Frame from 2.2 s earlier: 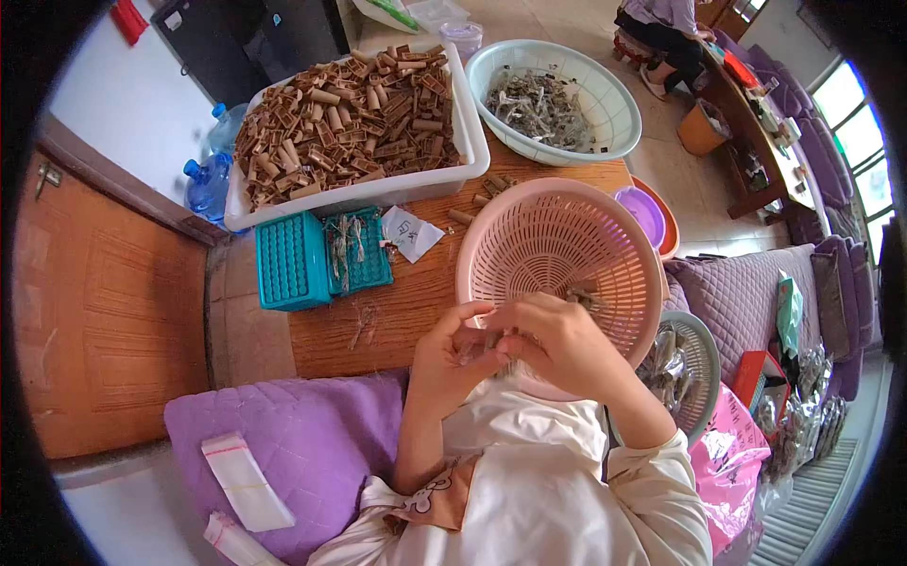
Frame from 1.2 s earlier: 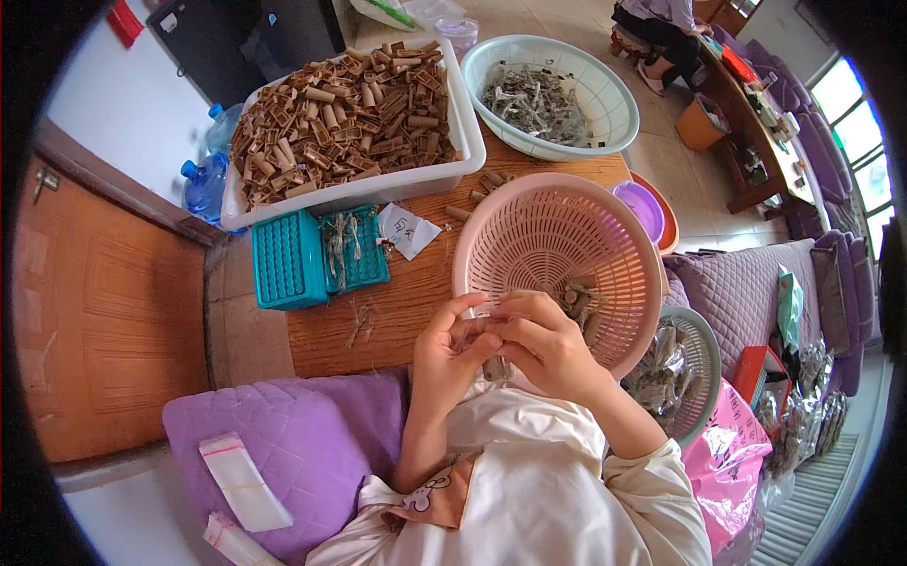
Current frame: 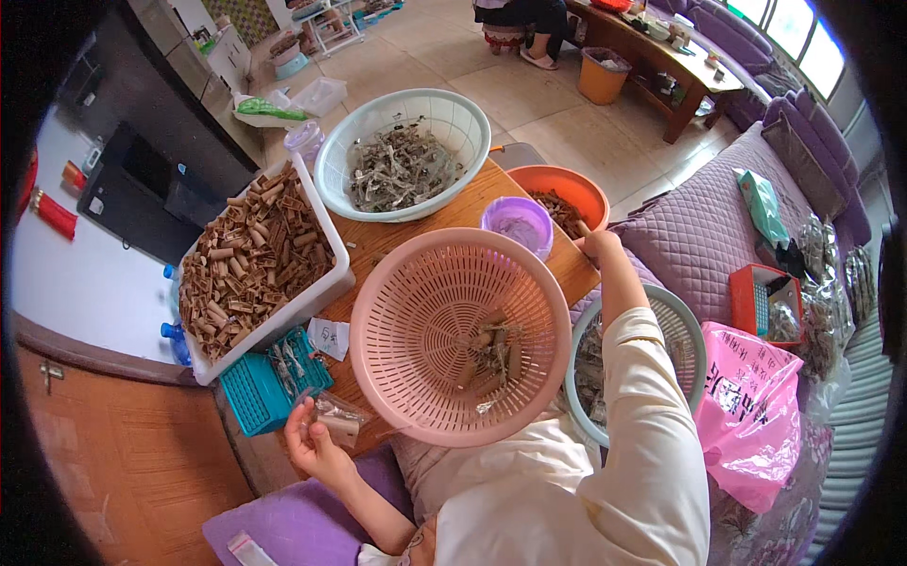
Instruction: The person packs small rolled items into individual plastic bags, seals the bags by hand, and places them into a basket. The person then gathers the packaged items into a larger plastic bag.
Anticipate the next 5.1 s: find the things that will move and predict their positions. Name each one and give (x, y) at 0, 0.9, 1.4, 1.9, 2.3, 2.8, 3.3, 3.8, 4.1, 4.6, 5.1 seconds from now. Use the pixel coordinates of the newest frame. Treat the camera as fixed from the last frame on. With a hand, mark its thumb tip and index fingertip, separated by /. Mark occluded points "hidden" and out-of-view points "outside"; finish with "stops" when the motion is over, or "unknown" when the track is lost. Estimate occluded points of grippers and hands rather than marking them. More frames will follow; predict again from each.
small clear plastic bag with parts: (337, 420) (417, 376) (428, 392) (427, 403) (427, 410) (427, 406) (430, 406) (421, 398) (419, 400) (420, 396) (406, 416)
left hand: (315, 422)/(300, 407) (394, 380)/(386, 373) (417, 384)/(405, 377) (407, 383)/(402, 372) (379, 380)/(381, 376) (409, 397)/(397, 385) (410, 388)/(407, 382) (296, 399)/(301, 384) (356, 413)/(358, 377) (354, 397)/(379, 395) (374, 392)/(386, 393)
right hand: (588, 255)/(585, 224) (447, 345)/(430, 311) (424, 367)/(418, 359) (426, 390)/(415, 376) (443, 408)/(421, 396) (434, 384)/(412, 369) (444, 400)/(424, 386) (440, 384)/(421, 380) (427, 378)/(413, 377) (431, 371)/(413, 371) (410, 394)/(393, 391)

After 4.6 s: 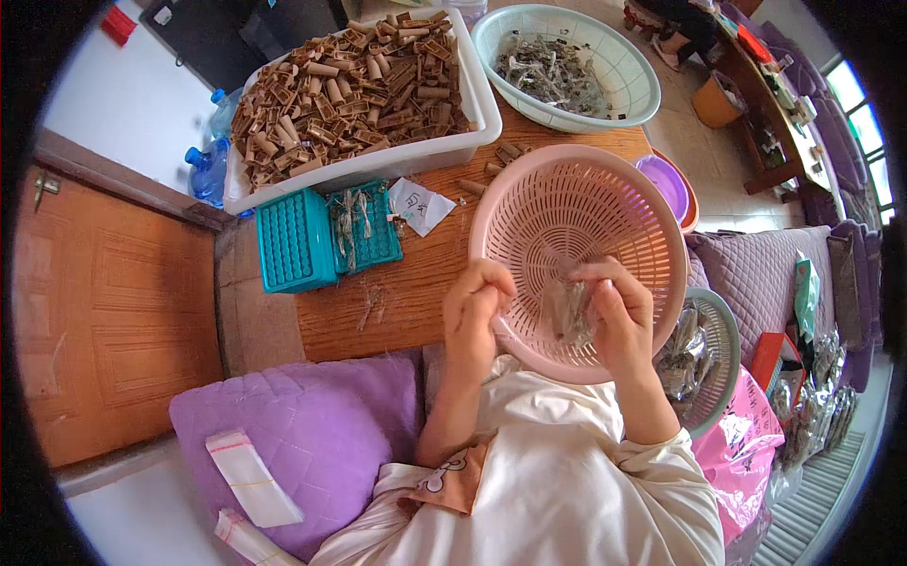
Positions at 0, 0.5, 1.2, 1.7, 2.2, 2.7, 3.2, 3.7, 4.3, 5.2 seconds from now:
small clear plastic bag with parts: (567, 306) (544, 323) (557, 332) (696, 312) (716, 332) (708, 341) hidden hidden hidden hidden
left hand: (489, 278)/(509, 287) (515, 281)/(520, 288) (518, 302)/(519, 296) (293, 241)/(342, 274) unknown
right hand: (594, 282)/(571, 274) (565, 299)/(543, 288) (576, 280)/(580, 308) (701, 286)/(714, 308) (731, 310)/(733, 326) (723, 323)/(723, 336) (831, 389)/(826, 366) (831, 461)/(831, 451) (836, 424)/(847, 406) (522, 244)/(529, 210)

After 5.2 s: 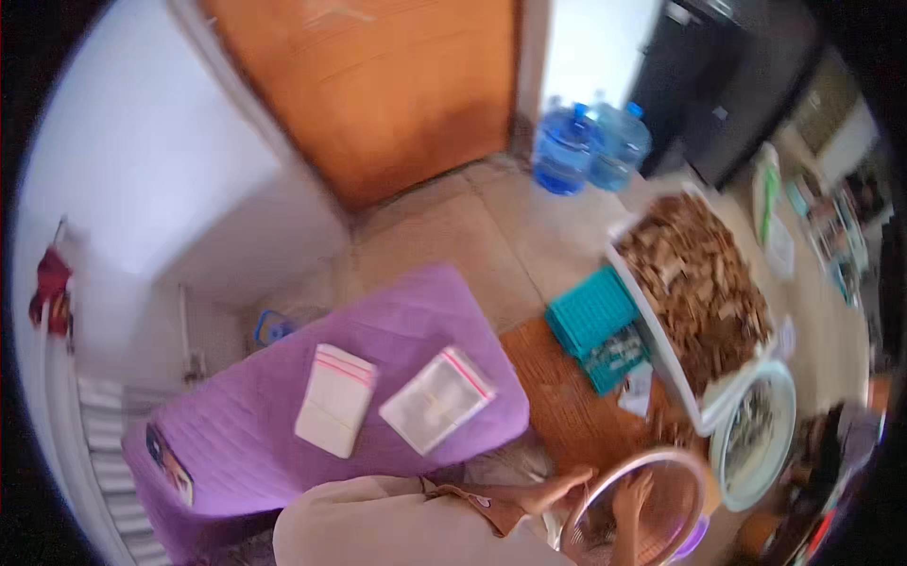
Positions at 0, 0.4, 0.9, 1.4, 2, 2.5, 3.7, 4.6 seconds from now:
rubber-banded bundle of clear bags: (437, 400) (437, 400) (437, 400) (437, 400) (437, 400) (437, 400) (437, 400) (648, 547)
left hand: (585, 477)/(593, 482) (567, 393)/(588, 393) (592, 437)/(609, 437) (572, 464)/(593, 453) (562, 478)/(576, 455) (566, 525)/(595, 488) (558, 114)/(571, 88) (624, 555)/outside
right hand: (623, 464)/(645, 456) (603, 402)/(617, 392) (613, 457)/(614, 454) (617, 489)/(599, 478) (537, 526)/(568, 477) (612, 564)/(628, 532) (631, 544)/(634, 539) outside/(671, 528)

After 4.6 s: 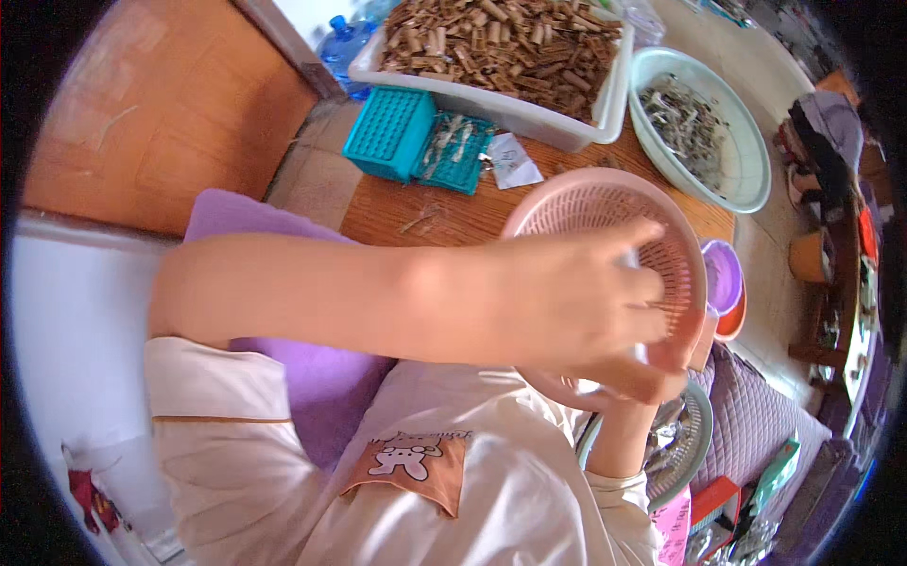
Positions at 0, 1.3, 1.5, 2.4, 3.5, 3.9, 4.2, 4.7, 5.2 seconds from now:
rubber-banded bundle of clear bags: (631, 304) (584, 333) (577, 330) (593, 368) (496, 342) (500, 344) (494, 349) (429, 317) (219, 278)
thin stack of clear bags: hidden hidden hidden (449, 215) (480, 227) stops
left hand: (602, 341)/(658, 354) (566, 336)/(584, 323) (560, 332)/(568, 321) (420, 220)/(416, 215) (467, 316)/(462, 302) (480, 327)/(479, 298) (465, 317)/(472, 299) (369, 302)/(368, 288) (206, 276)/(183, 262)
right hand: (710, 318)/(661, 263) (579, 364)/(587, 301) (568, 365)/(583, 298) (616, 373)/(581, 316) (521, 369)/(520, 300) (529, 358)/(520, 303) (529, 362)/(514, 302) (564, 372)/(551, 316) (612, 316)/(618, 305)

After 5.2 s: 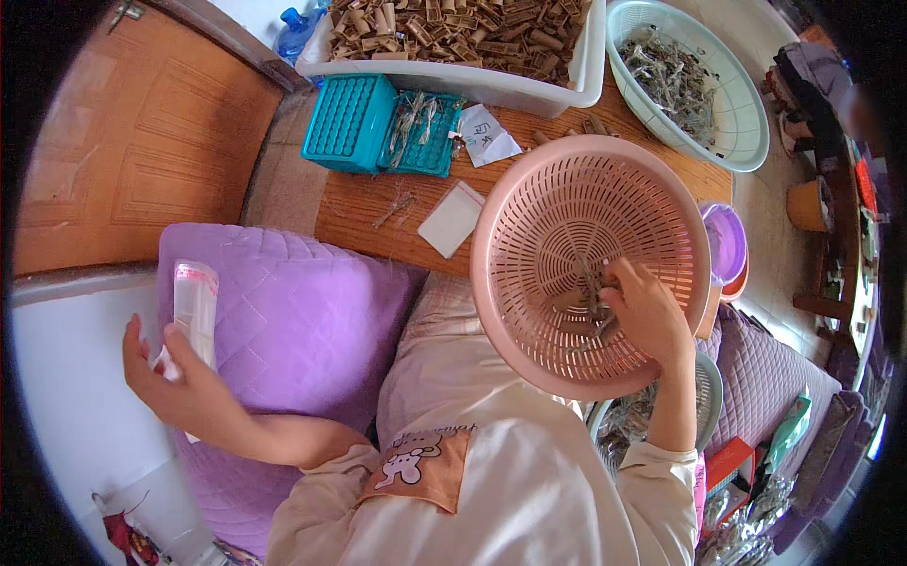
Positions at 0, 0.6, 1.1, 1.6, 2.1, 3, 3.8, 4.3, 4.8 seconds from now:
small clear plastic bag: hidden hidden (457, 206) (570, 303) (562, 276) (576, 306) (569, 335) (563, 318) (565, 319)
brown rolled piece with metal parts: (612, 277) (634, 270) (637, 275) (625, 276) (588, 278) (645, 286) (578, 321) (562, 306) (564, 311)
left hand: (178, 322)/(154, 312) (446, 222)/(435, 208) (426, 210)/(422, 205) (562, 346)/(560, 278) (562, 303)/(553, 275) (539, 343)/(546, 287) (558, 347)/(565, 300) (567, 335)/(575, 287) (579, 309)/(585, 269)
right hand: (612, 295)/(618, 282) (654, 287)/(653, 281) (658, 284)/(651, 263) (653, 300)/(640, 266) (591, 306)/(591, 292) (649, 312)/(649, 291) (600, 333)/(587, 303) (588, 306)/(590, 280) (572, 315)/(588, 283)

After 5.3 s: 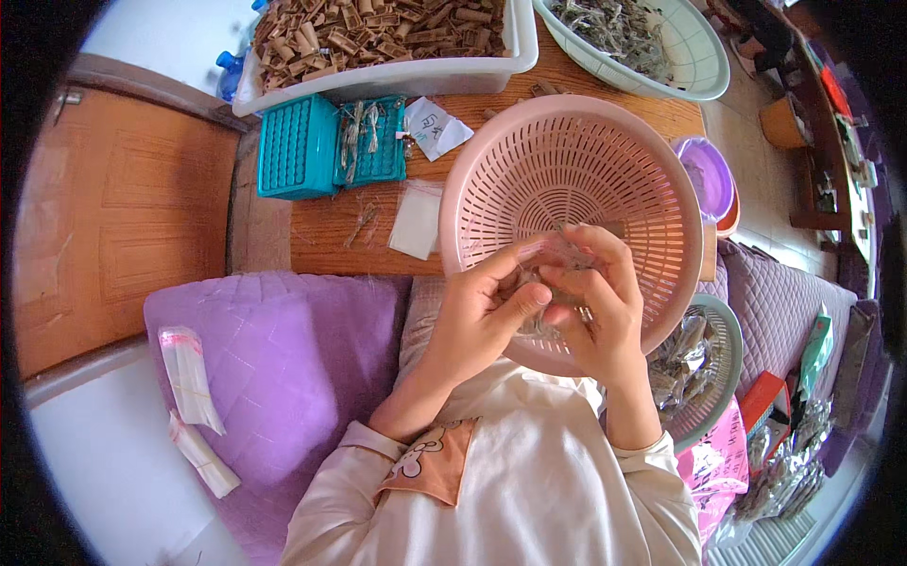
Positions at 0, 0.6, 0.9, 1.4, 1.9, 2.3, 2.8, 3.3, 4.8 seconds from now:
small clear plastic bag: (548, 287) (567, 285) (569, 282) (557, 292) (560, 302) (564, 326) (552, 322) (552, 326) (647, 313)
brown rolled piece with metal parts: (547, 290) (562, 287) (567, 289) (556, 300) (560, 315) (563, 332) hidden hidden (644, 308)
left hand: (551, 289)/(553, 236) (568, 296)/(553, 232) (577, 307)/(554, 268) (565, 301)/(557, 274) (564, 311)/(559, 296) (564, 303)/(574, 282) (496, 246)/(494, 240) (543, 310)/(550, 294) (530, 314)/(553, 302)
right hand: (549, 295)/(557, 270) (576, 294)/(583, 243) (577, 289)/(588, 256) (576, 286)/(573, 272) (579, 287)/(559, 267) (572, 298)/(560, 271) (567, 332)/(564, 305) (552, 332)/(554, 296) (704, 298)/(684, 312)

